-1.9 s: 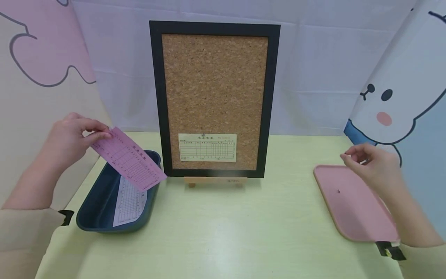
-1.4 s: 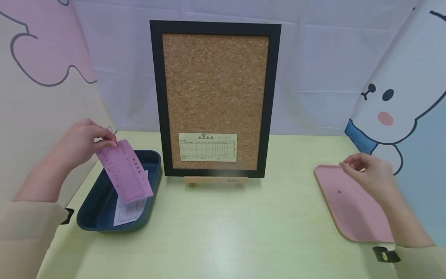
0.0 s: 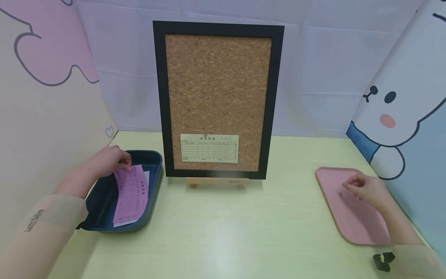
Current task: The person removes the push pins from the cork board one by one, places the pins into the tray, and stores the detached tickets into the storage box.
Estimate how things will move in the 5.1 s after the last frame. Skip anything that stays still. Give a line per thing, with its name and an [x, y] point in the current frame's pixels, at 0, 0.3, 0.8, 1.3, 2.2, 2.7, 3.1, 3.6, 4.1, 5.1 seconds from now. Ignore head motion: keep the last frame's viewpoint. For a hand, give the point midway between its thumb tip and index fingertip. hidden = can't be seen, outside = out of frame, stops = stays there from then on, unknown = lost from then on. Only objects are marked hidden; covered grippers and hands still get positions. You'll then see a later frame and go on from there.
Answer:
pink paper ticket: [131, 193] [132, 196] [132, 198] [139, 201] stops
small metal push pin: [343, 184] [342, 190] [342, 193] stops
left hand: [128, 170] [131, 172] [132, 173] [136, 170] [143, 155] [147, 148] [155, 142] [168, 139] [179, 139] [183, 145]
right hand: [344, 184] [342, 189] [341, 193] [342, 192] [340, 176] [336, 163] [330, 154] [306, 151] [272, 150] [224, 143]

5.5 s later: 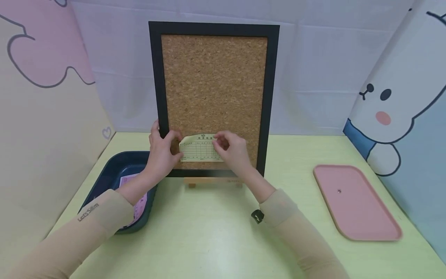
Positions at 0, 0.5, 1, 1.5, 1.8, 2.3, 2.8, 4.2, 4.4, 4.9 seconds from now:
yellow paper ticket: [207, 148] [206, 148] [206, 148] [205, 148] [203, 148] [203, 149] [203, 149] [203, 148] [202, 146] [198, 139]
small metal push pin: [203, 136] [203, 136] [203, 136] [203, 136] [202, 135] [203, 136] [203, 136] [204, 139] [209, 139] [222, 133]
left hand: [180, 148] [179, 146] [179, 146] [179, 147] [178, 146] [178, 147] [178, 147] [178, 146] [175, 145] [169, 141]
right hand: [212, 140] [207, 139] [203, 137] [203, 136] [203, 136] [203, 136] [203, 136] [205, 140] [208, 140] [222, 134]

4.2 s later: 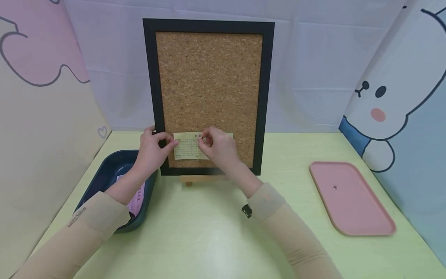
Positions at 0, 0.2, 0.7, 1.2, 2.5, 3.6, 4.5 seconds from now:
yellow paper ticket: [199, 146] [198, 144] [194, 137] [191, 136] [174, 137] [137, 143] [120, 161]
small metal push pin: [200, 137] [205, 137] [217, 131] [238, 124] [306, 127] [338, 130] [342, 144]
left hand: [174, 144] [171, 143] [165, 139] [164, 138] [144, 126] [116, 117] [110, 133]
right hand: [200, 138] [204, 138] [217, 132] [240, 124] [310, 127] [342, 131] [343, 146]

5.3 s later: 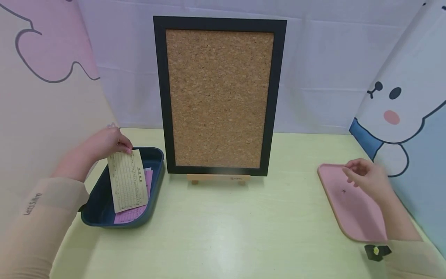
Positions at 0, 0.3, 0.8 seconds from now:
yellow paper ticket: [128, 181] [130, 186] [135, 194]
small metal push pin: [344, 167] [343, 175] [338, 183]
left hand: [130, 153] [131, 160] [136, 169]
right hand: [344, 168] [342, 175] [336, 184]

